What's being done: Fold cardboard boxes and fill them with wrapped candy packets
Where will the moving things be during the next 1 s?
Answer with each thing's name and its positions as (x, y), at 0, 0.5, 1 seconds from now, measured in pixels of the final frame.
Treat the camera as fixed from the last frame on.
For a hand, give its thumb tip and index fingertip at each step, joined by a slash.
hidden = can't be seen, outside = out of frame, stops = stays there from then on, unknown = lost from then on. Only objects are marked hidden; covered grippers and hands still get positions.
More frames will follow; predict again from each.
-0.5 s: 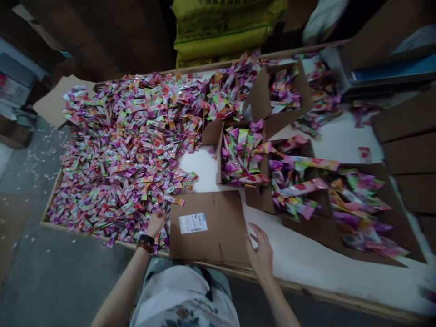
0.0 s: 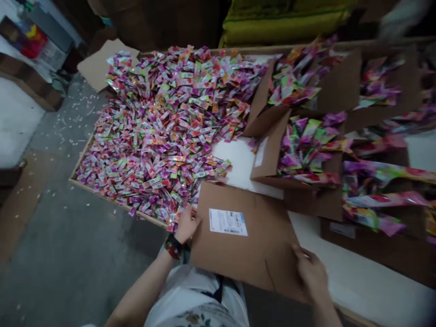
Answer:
brown cardboard box with white label: (247, 238) (129, 192) (83, 199)
left hand: (200, 217)/(199, 214) (80, 202)/(93, 192) (40, 207)/(50, 191)
right hand: (289, 241)/(292, 246) (171, 190)/(181, 187) (113, 198)/(135, 185)

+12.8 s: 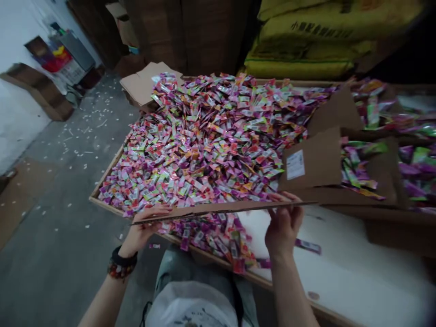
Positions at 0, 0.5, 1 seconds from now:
brown cardboard box with white label: (221, 210) (148, 198) (136, 212)
left hand: (162, 222)/(165, 214) (115, 192)/(118, 190) (97, 193)/(115, 180)
right hand: (280, 206)/(286, 196) (190, 189)/(199, 191) unknown

